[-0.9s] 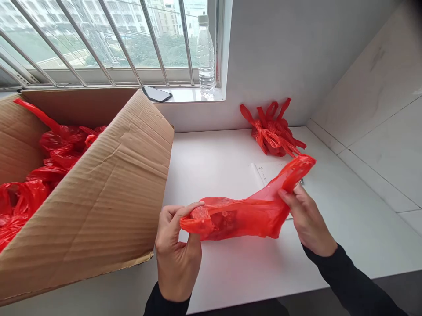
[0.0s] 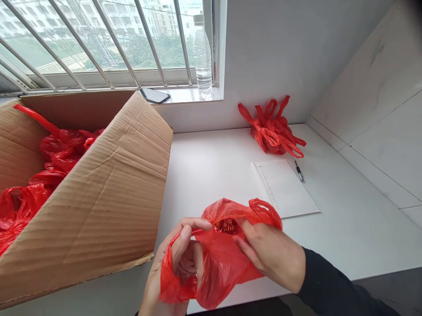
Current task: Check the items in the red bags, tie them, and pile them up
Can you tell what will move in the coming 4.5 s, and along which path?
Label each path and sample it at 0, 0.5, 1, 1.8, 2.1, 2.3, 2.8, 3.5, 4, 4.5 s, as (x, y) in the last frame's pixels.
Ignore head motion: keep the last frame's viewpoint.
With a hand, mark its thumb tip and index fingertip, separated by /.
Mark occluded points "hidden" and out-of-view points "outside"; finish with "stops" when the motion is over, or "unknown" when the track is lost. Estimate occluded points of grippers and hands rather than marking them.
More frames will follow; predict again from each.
red plastic bag with items: (224, 248) (215, 246) (220, 239) (221, 234) (220, 231) (222, 234) (227, 237) (233, 240) (237, 241) (241, 243)
left hand: (188, 224)/(205, 228) (187, 228)/(197, 215) (192, 226)/(196, 207) (199, 230)/(202, 206) (203, 228)/(201, 206) (193, 228)/(194, 206) (193, 232)/(197, 217) (210, 243)/(215, 231) unknown
right hand: (239, 235)/(236, 235) (225, 239)/(217, 238) (230, 226)/(235, 237) (233, 225)/(235, 238) (228, 217)/(232, 229) (235, 219)/(236, 230) (255, 224)/(242, 222) (280, 229)/(264, 196) unknown

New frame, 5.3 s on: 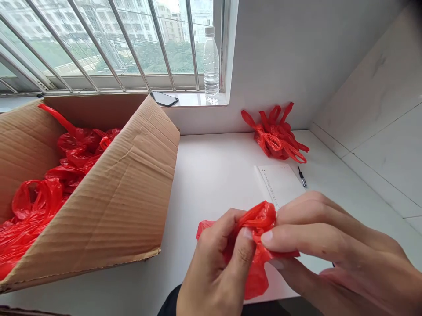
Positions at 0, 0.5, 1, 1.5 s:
red plastic bag with items: (254, 246) (245, 249) (232, 245) (238, 244)
left hand: (251, 229)/(254, 222) (271, 240)/(263, 279) (233, 212)/(241, 221) (225, 229)/(235, 230)
right hand: (286, 249)/(274, 249) (268, 246)/(250, 213) (262, 248)/(254, 243) (243, 209)/(228, 207)

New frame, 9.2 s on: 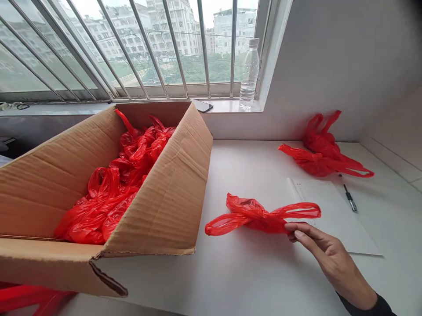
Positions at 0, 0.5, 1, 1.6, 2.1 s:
red plastic bag with items: (257, 216) (257, 219) (259, 216) (260, 215) (269, 219)
right hand: (296, 236)/(286, 227) (299, 240)/(290, 229) (297, 233)/(291, 222) (284, 231)/(280, 231) (294, 231)/(290, 233)

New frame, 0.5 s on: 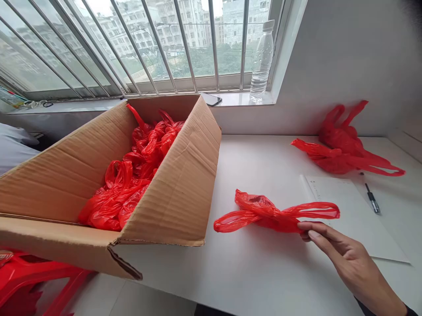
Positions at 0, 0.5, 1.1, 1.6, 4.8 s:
red plastic bag with items: (267, 214) (269, 211) (270, 210) (280, 214) (305, 247)
right hand: (310, 237)/(301, 226) (309, 230)/(303, 219) (295, 227)/(290, 228) (306, 228)/(302, 230) (321, 225)/(314, 223)

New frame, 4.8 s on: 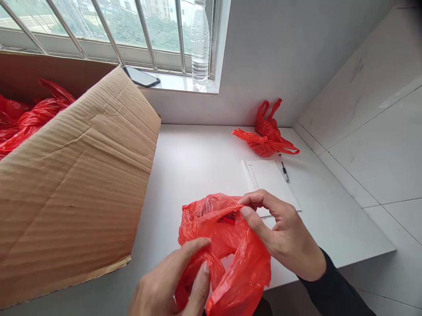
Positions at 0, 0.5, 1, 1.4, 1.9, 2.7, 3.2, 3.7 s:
red plastic bag with items: (224, 241) (226, 231) (225, 230) (225, 231) (225, 233) (226, 234) (224, 239) (210, 247)
right hand: (245, 210)/(241, 210) (244, 214)/(240, 214) (247, 213)/(243, 212) (249, 212)/(244, 210) (248, 213)/(243, 211) (249, 213)/(245, 211) (252, 214)/(249, 214) outside/(241, 265)

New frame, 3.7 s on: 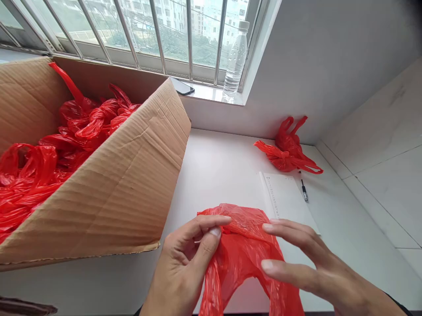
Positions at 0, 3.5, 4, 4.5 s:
red plastic bag with items: (239, 244) hidden (223, 233) (239, 225)

